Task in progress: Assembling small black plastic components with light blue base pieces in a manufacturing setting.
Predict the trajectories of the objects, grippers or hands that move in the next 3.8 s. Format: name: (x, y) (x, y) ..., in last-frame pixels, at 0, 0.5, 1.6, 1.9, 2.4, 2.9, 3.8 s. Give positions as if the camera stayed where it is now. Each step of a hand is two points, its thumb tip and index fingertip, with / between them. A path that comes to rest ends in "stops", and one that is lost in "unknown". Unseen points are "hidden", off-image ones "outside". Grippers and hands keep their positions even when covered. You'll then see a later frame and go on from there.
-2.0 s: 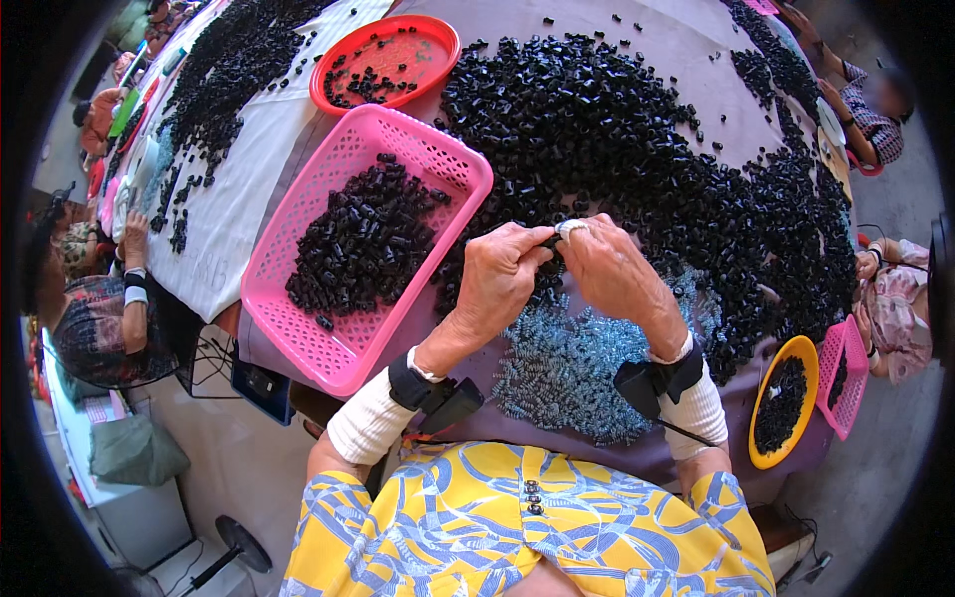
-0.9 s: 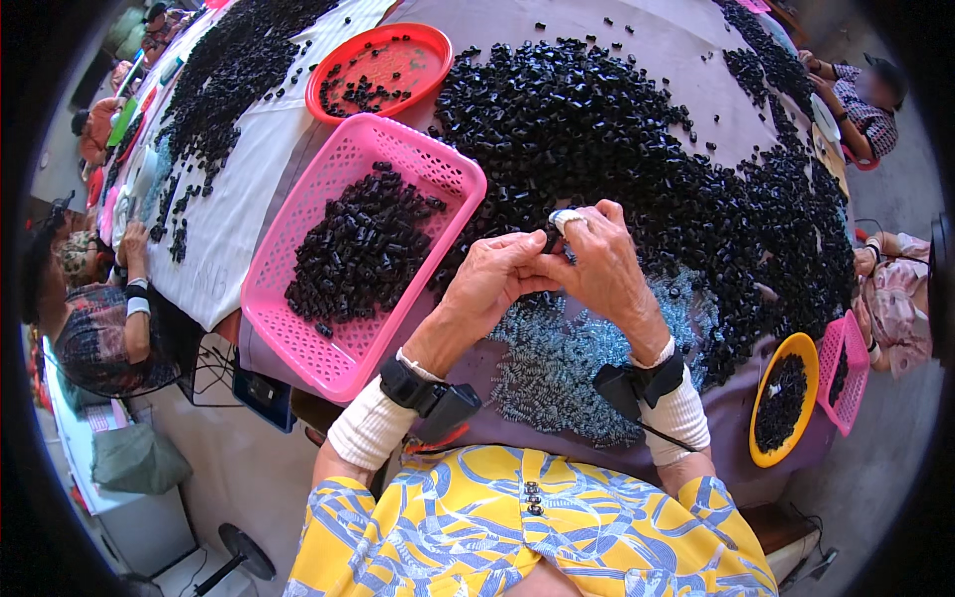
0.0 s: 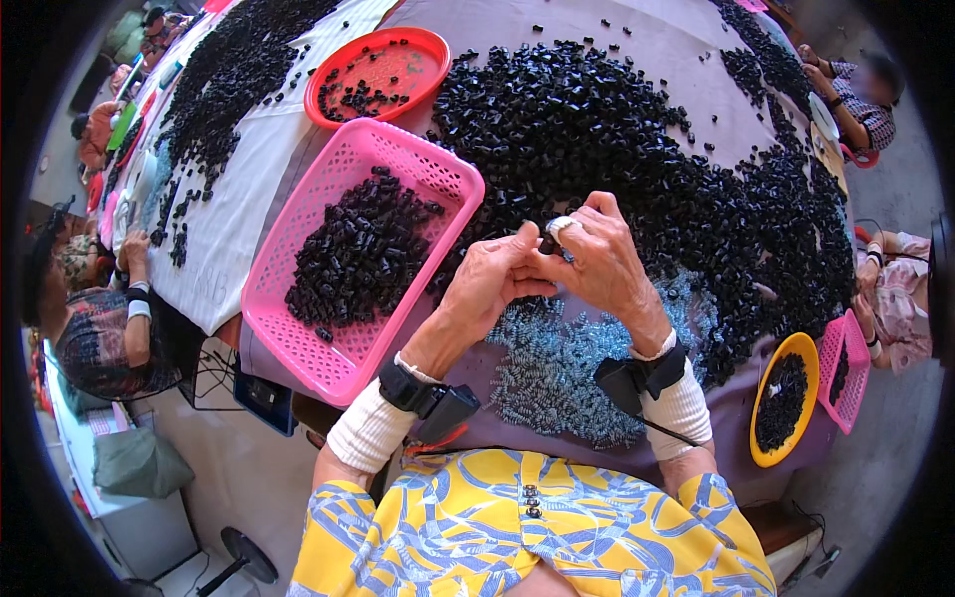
left hand: (524, 233)/(547, 247) (360, 208)/(399, 205) (507, 227)/(525, 237) (534, 234)/(544, 239) (535, 233)/(546, 233) (522, 231)/(535, 229) (547, 249)/(557, 243)
right hand: (541, 253)/(562, 249) (607, 220)/(613, 215) (588, 245)/(594, 233) (582, 252)/(590, 232) (601, 226)/(607, 214) (596, 268)/(597, 264) (577, 259)/(582, 241)

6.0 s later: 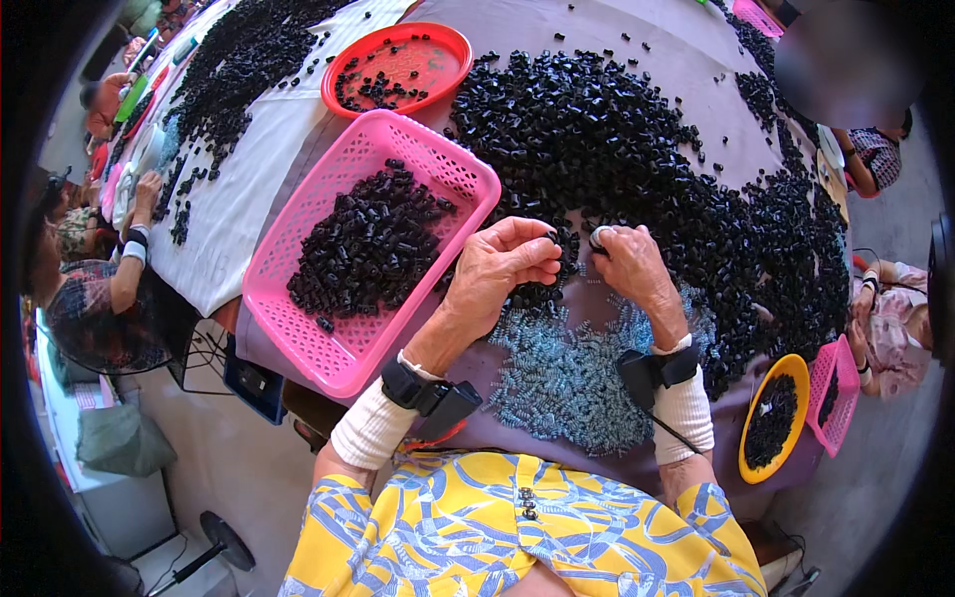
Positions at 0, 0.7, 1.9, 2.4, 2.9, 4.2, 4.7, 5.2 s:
right hand: (597, 251)/(605, 245) (605, 258)/(606, 250) (567, 250)/(582, 237) (582, 241)/(586, 228) (573, 248)/(581, 239) (570, 262)/(574, 256) (569, 252)/(576, 248) (573, 259)/(579, 257)

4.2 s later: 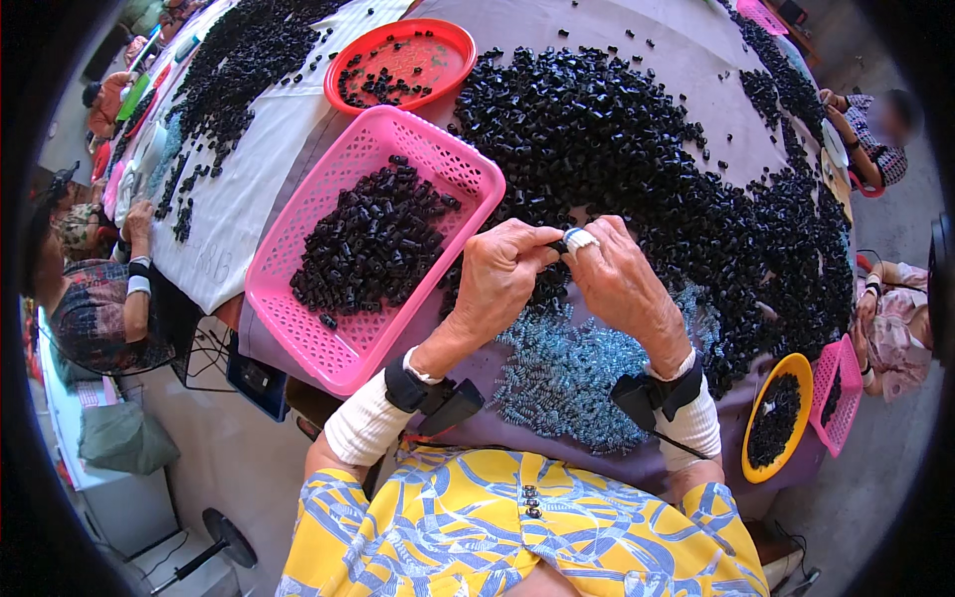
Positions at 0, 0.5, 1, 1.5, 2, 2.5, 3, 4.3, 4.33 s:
small black plastic clip: (561, 243) (561, 239) (565, 246) (565, 248) (564, 252) (568, 243) (574, 242) (580, 250) (580, 250)
left hand: (539, 248)/(556, 229) (548, 249)/(558, 230) (555, 257)/(559, 242) (556, 260)/(558, 241) (554, 263)/(557, 245) (556, 256)/(559, 235) (560, 251)/(569, 231) (563, 259)/(575, 242) (564, 259)/(575, 242)
right hand: (576, 259)/(579, 253) (574, 249)/(581, 245) (578, 255)/(584, 254) (581, 260)/(585, 256) (578, 264)/(583, 262) (580, 252)/(587, 254) (578, 246)/(593, 261) (589, 258)/(604, 252) (588, 258)/(603, 252)

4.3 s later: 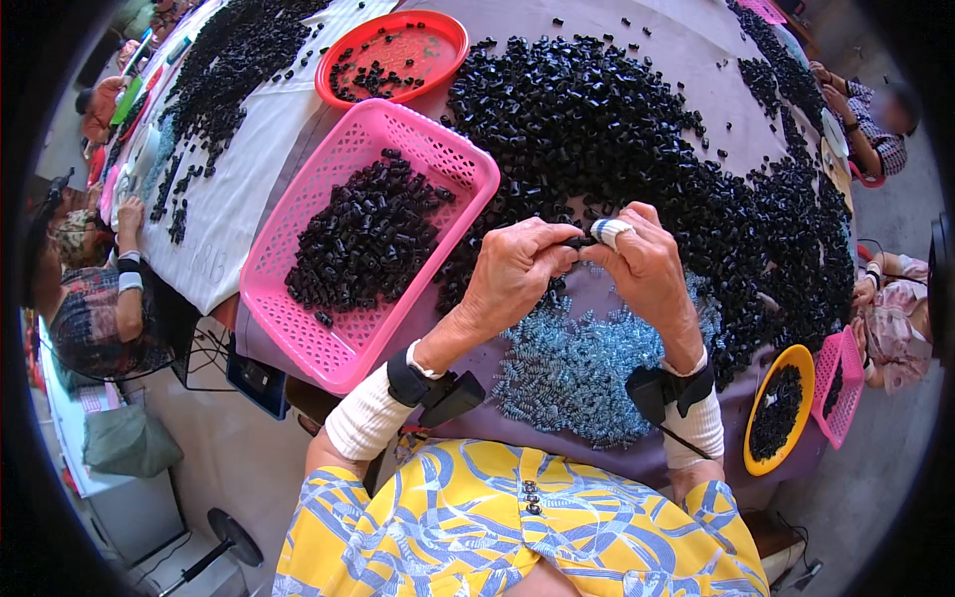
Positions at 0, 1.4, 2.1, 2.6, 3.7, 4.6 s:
left hand: (561, 252)/(573, 234) (564, 244)/(573, 226) (563, 230)/(577, 239) (561, 234)/(575, 245) (493, 207)/(514, 206) (526, 217)/(539, 219)
right hand: (586, 251)/(602, 244) (590, 235)/(597, 239) (572, 247)/(589, 230) (565, 249)/(588, 242) (604, 232)/(625, 207) (604, 221)/(608, 214)

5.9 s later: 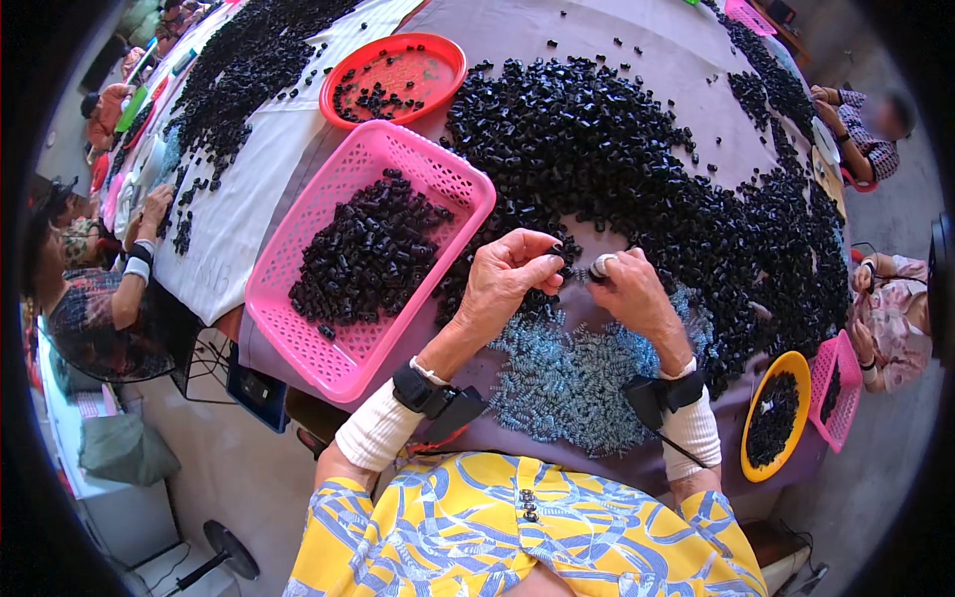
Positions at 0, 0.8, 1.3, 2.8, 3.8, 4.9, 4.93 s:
small black plastic clip: (557, 254) (570, 274) (568, 267) (557, 243) (562, 240) (570, 247) (570, 247)
left hand: (554, 258)/(554, 245) (567, 285)/(572, 268) (565, 279)/(572, 263) (551, 248)/(553, 239) (557, 245)/(564, 234) (566, 257)/(571, 240) (566, 257)/(571, 240)
right hand: (593, 284)/(603, 279) (583, 280)/(596, 269) (578, 272)/(584, 252) (585, 259)/(597, 253) (576, 262)/(586, 247) (583, 257)/(590, 244) (583, 258)/(590, 245)

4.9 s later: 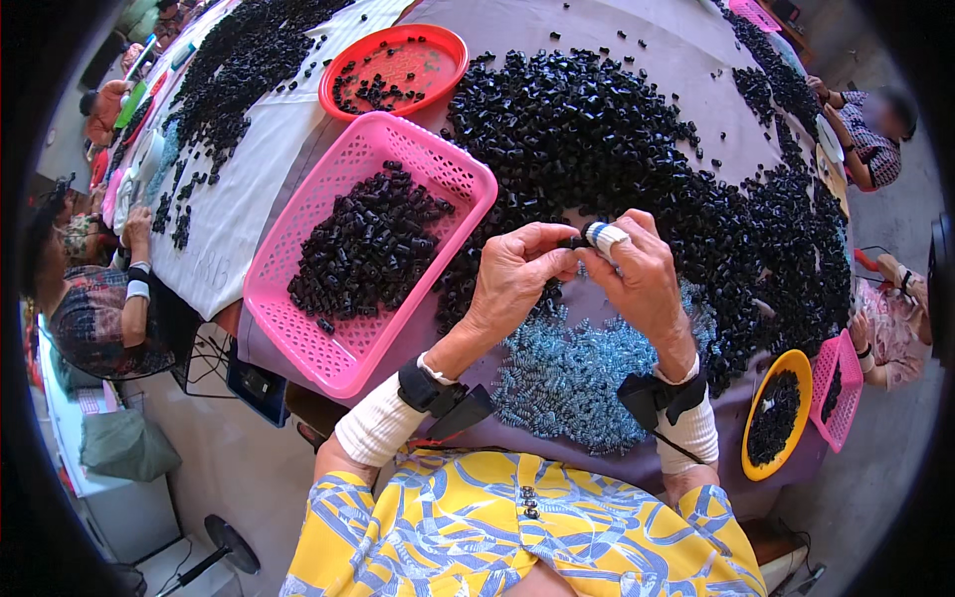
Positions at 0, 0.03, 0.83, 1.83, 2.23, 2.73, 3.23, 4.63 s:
right hand: (587, 252)/(594, 239) (587, 253)/(594, 241) (585, 255)/(589, 242) (580, 266)/(588, 264) (585, 260)/(595, 262) (589, 256)/(601, 266) (589, 263)/(596, 254) (587, 254)/(597, 241)

